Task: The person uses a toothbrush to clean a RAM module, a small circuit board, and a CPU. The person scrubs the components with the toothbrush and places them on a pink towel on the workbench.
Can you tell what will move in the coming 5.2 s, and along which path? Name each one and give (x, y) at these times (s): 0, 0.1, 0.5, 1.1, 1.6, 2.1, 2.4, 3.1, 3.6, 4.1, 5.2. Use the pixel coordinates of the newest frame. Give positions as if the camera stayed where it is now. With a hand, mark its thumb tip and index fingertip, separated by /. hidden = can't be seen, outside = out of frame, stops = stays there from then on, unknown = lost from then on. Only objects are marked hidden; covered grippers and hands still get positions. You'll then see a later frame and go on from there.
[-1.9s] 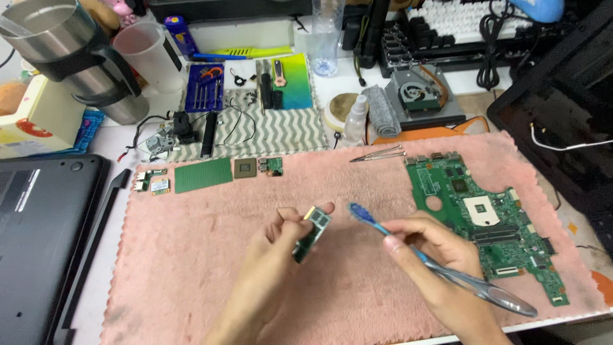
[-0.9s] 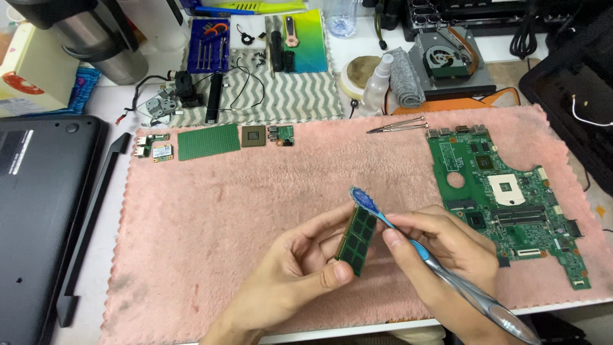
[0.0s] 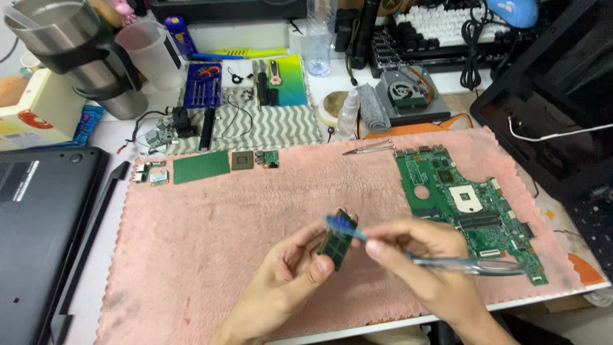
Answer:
blue and gray toothbrush: (426, 262) (422, 261) (413, 263) (405, 268) (413, 279) (410, 258) (414, 260) (416, 277) (416, 280) (411, 277) (416, 263)
green RAM module: (337, 241) (339, 239) (333, 242) (326, 242) (330, 250) (329, 250) (331, 250) (338, 261) (334, 253) (322, 237) (332, 246)
left hand: (330, 262)/(352, 222) (330, 261)/(345, 213) (329, 266)/(334, 216) (323, 265)/(328, 217) (324, 277)/(332, 223) (323, 273)/(332, 223) (321, 277)/(334, 218) (327, 303)/(339, 225) (332, 294)/(328, 221) (334, 275)/(303, 212) (337, 284)/(310, 223)
right hand: (369, 248)/(361, 237) (372, 234)/(368, 225) (360, 256)/(354, 251) (351, 253)/(345, 244) (358, 260)/(354, 256) (365, 234)/(361, 230) (368, 235)/(366, 229) (368, 261)/(364, 253) (363, 260)/(359, 252) (360, 264)/(356, 262) (367, 270)/(361, 266)

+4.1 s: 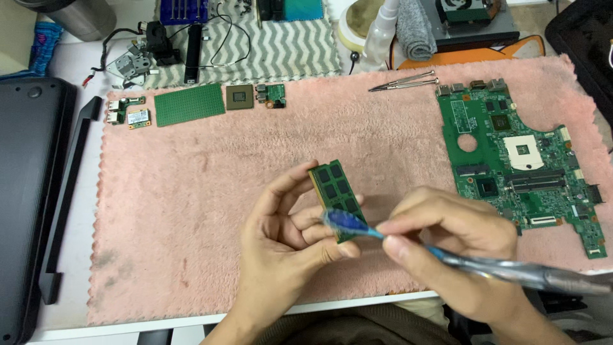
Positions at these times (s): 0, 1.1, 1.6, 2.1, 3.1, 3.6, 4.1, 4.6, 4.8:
blue and gray toothbrush: (458, 262) (466, 244) (476, 228) (467, 230) (463, 226) (466, 218) (468, 222) (463, 218) (452, 219)
green RAM module: (338, 200) (350, 210) (351, 220) (351, 221) (368, 221) (362, 220) (365, 226) stops
left hand: (353, 250)/(314, 167) (355, 258)/(322, 179) (357, 266)/(328, 183) (356, 266)/(328, 187) (370, 262)/(351, 183) (361, 263)/(346, 184) (361, 267)/(347, 189) (361, 271)/(351, 191) (365, 274)/(356, 193)
right hand: (387, 238)/(383, 235) (397, 247)/(389, 241) (414, 238)/(408, 230) (403, 243)/(394, 231) (403, 234)/(396, 220) (403, 231)/(397, 211) (407, 229)/(398, 216) (405, 225)/(390, 209) (397, 219)/(386, 204)

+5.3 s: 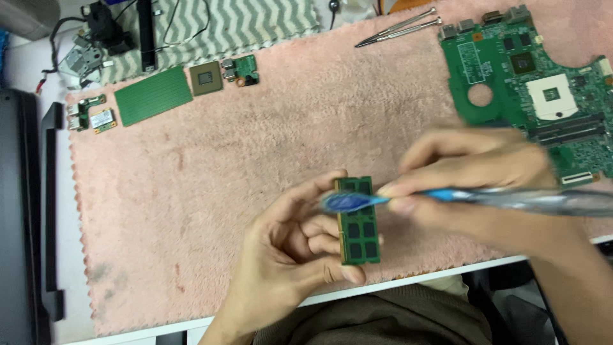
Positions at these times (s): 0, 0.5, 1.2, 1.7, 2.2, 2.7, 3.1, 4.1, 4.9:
blue and gray toothbrush: (464, 196) (475, 186) (485, 186) (487, 190) (530, 163) (502, 208) (493, 211) (465, 212) (440, 223)
green RAM module: (357, 220) (353, 213) (357, 220) (357, 224) (327, 231) (329, 229) (329, 226) (329, 232) (320, 200)
left hand: (355, 271)/(343, 178) (356, 266)/(336, 173) (359, 270)/(342, 179) (360, 282)/(344, 180) (322, 306)/(317, 182) (325, 299)/(319, 180) (327, 295)/(317, 178) (347, 297)/(283, 146) (305, 247)/(300, 148)
right hand: (392, 203)/(379, 185) (398, 196)/(393, 177) (410, 192)/(407, 179) (412, 192)/(403, 187) (477, 143)/(471, 123) (446, 195)/(427, 171) (435, 195)/(414, 173) (405, 201)/(388, 183) (386, 194)/(382, 179)

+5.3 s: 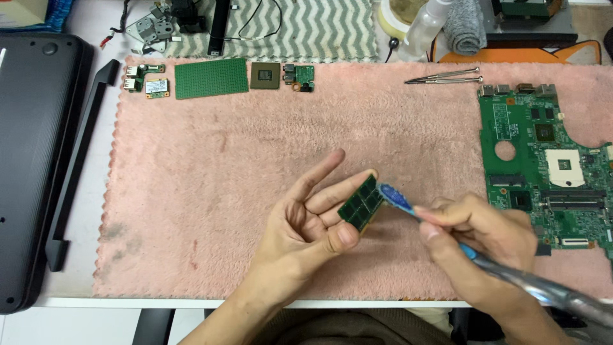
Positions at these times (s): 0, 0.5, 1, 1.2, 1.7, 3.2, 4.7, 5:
blue and gray toothbrush: (481, 260) (463, 246) (467, 242) (453, 239) (466, 244) (480, 253) (459, 258) (452, 266)
green RAM module: (361, 204) (359, 201) (364, 204) (358, 195) (360, 199) (357, 196) (339, 207) (346, 197)
left hand: (352, 234)/(342, 155) (350, 230)/(350, 163) (353, 222)/(353, 165) (352, 220)/(351, 165) (356, 225)/(354, 170) (360, 221)/(344, 158) (312, 201)/(356, 182) (306, 190)/(369, 189)
right hand: (424, 227)/(418, 219) (408, 216)/(403, 195) (418, 219)/(413, 209) (405, 214)/(397, 198) (419, 218)/(415, 213) (412, 221)/(407, 226) (405, 233)/(401, 213) (401, 236)/(400, 219)

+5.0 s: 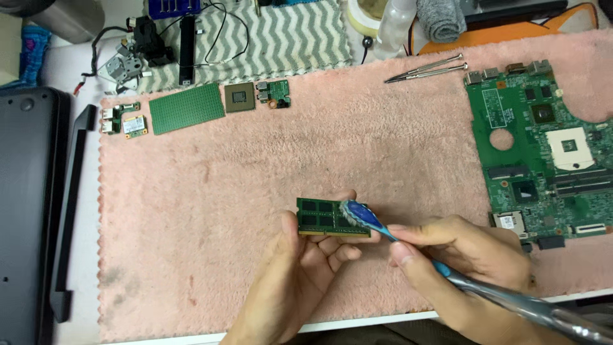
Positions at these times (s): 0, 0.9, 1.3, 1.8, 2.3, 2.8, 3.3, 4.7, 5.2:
blue and gray toothbrush: (454, 278) (458, 280) (440, 272) (449, 265) (468, 275) (476, 272) (471, 273) (440, 272) (437, 280)
green RAM module: (333, 218) (355, 231) (346, 232) (348, 228) (340, 227) (346, 225) (347, 228) (335, 225) (336, 221)
left hand: (291, 217)/(357, 204) (330, 236)/(374, 241) (326, 246)/(361, 211) (338, 255)/(340, 182) (326, 255)/(334, 181) (335, 256)/(333, 178) (334, 258)/(330, 177) (327, 251)/(328, 178) (325, 251)/(319, 173)
right hand: (397, 250)/(394, 232) (402, 250)/(404, 248) (389, 242)/(387, 235) (397, 233)/(399, 227) (413, 240)/(416, 236) (418, 245)/(422, 250) (418, 247)/(421, 247) (391, 246)/(388, 249) (388, 254)/(388, 255)

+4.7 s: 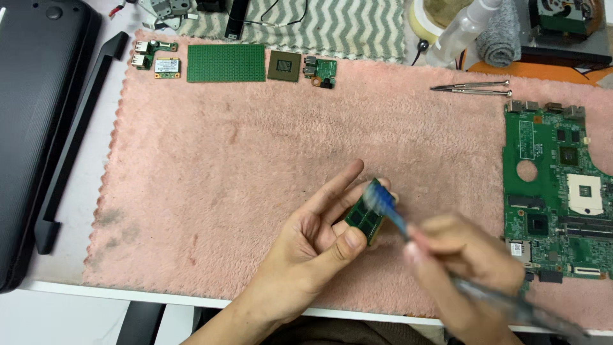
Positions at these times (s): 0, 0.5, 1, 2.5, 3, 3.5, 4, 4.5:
green RAM module: (366, 213) (370, 209) (369, 208) (372, 212) (373, 211) (375, 217) (381, 222) (374, 218)
left hand: (359, 236)/(363, 167) (360, 234)/(357, 159) (366, 235)/(355, 159) (368, 241)/(371, 174) (369, 242)/(372, 177) (371, 248)/(375, 180) (374, 250)/(383, 188) (370, 245)/(378, 185)
right hand: (410, 247)/(406, 249) (410, 253)/(409, 254) (416, 246)/(416, 251) (407, 254)/(403, 249) (403, 258)/(406, 258) (403, 251)/(401, 244) (405, 266)/(406, 249) (413, 251)/(413, 251)

